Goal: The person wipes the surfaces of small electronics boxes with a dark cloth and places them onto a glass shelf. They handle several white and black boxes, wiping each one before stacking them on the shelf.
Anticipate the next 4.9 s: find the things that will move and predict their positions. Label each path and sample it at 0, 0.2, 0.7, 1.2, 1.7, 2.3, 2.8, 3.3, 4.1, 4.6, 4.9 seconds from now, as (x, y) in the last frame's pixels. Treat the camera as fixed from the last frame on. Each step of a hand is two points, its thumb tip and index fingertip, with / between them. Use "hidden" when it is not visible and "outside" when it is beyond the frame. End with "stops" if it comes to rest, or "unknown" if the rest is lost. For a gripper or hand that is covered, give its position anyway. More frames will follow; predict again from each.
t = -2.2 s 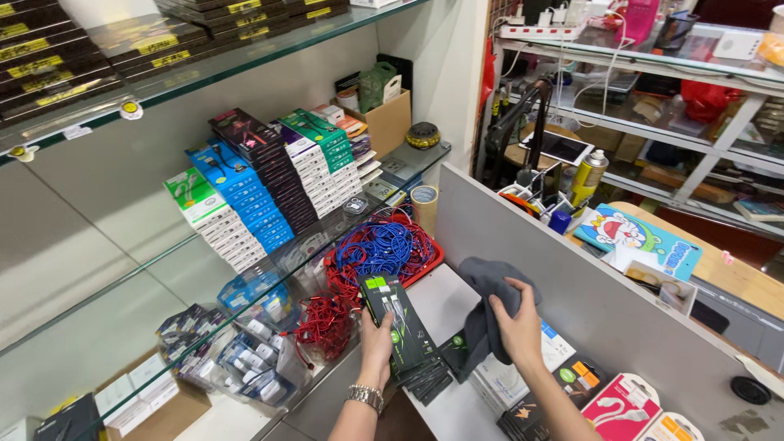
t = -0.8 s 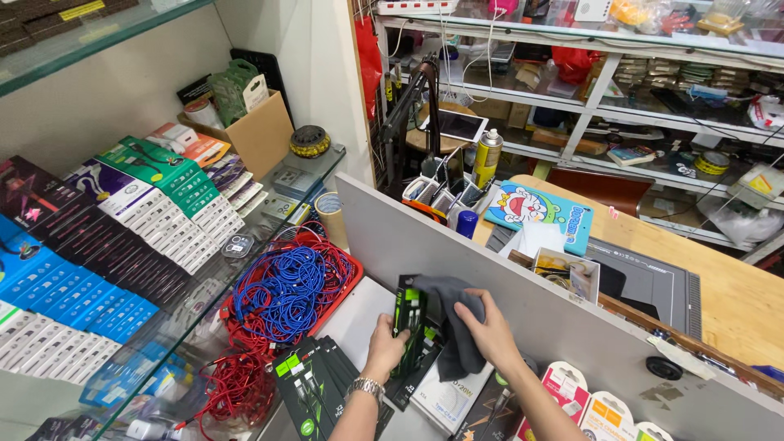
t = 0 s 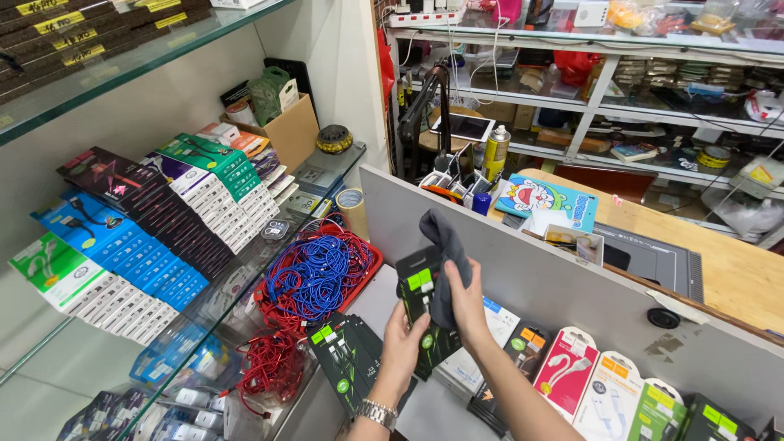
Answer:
dark grey cloth: (446, 263) (447, 316) (452, 299) (414, 325) (445, 305) (466, 301) (471, 308) (424, 263) (423, 285) (432, 308) (428, 292)
black and green cable box: (425, 306) (401, 300) (400, 313) (347, 346) (363, 342) (352, 344) (352, 344) (352, 344) (352, 344) (352, 344) hidden
black and green cable box: hidden hidden hidden hidden (423, 355) (441, 339) (436, 330) (418, 305) (392, 288) (398, 315) (364, 320)
left hand: (428, 315)/(421, 292) (399, 299)/(396, 279) (377, 306)/(385, 295) (324, 336)/(305, 331) (360, 338)/(315, 341) (439, 329)/(415, 319) (435, 326)/(423, 321) (440, 312)/(426, 285) (393, 297)/(395, 284) (372, 302)/(384, 295) (333, 311)/(347, 306)
right hand: (447, 266)/(457, 257) (440, 304)/(453, 289) (453, 322)/(469, 297) (410, 317)/(423, 294) (445, 290)/(456, 275) (463, 288)/(471, 273) (471, 285)/(474, 271) (421, 264)/(429, 247) (427, 304)/(436, 282) (438, 310)/(446, 288) (422, 291)/(442, 268)

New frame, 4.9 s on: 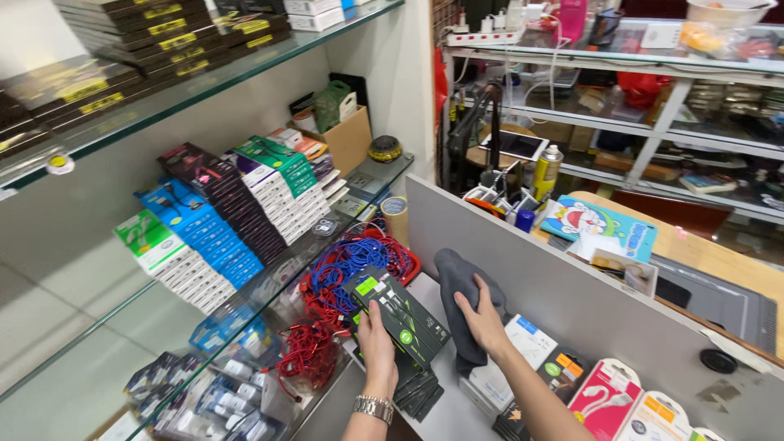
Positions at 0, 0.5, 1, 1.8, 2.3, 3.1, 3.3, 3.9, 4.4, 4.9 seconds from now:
black and green cable box: (399, 316) (395, 343) hidden hidden hidden hidden hidden hidden hidden hidden
stack of black and green cable boxes: hidden (409, 370) (393, 341) (394, 337) (367, 326) outside outside outside outside outside
left hand: (370, 304)/(384, 302) (373, 335)/(347, 331) (390, 336)/(396, 337) (399, 373)/(361, 330) (369, 350)/(360, 342) outside/(216, 440) outside outside outside outside
right hand: (457, 297)/(479, 277) (411, 340)/(417, 318) (408, 335)/(410, 338) (409, 363)/(403, 324) (385, 329)/(389, 311) (258, 422)/(249, 432) outside outside outside outside

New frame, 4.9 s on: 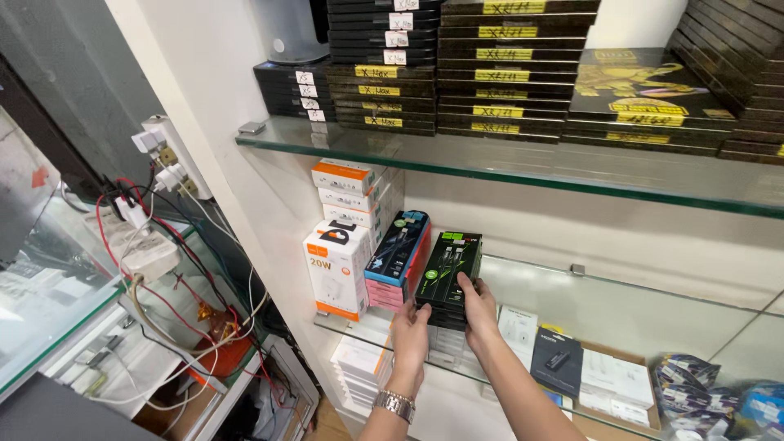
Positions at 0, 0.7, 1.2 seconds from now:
left hand: (425, 304)/(414, 298) (443, 314)/(448, 315) (582, 358)/(589, 355)
right hand: (463, 273)/(465, 275) (481, 272)/(477, 275) (640, 358)/(627, 352)

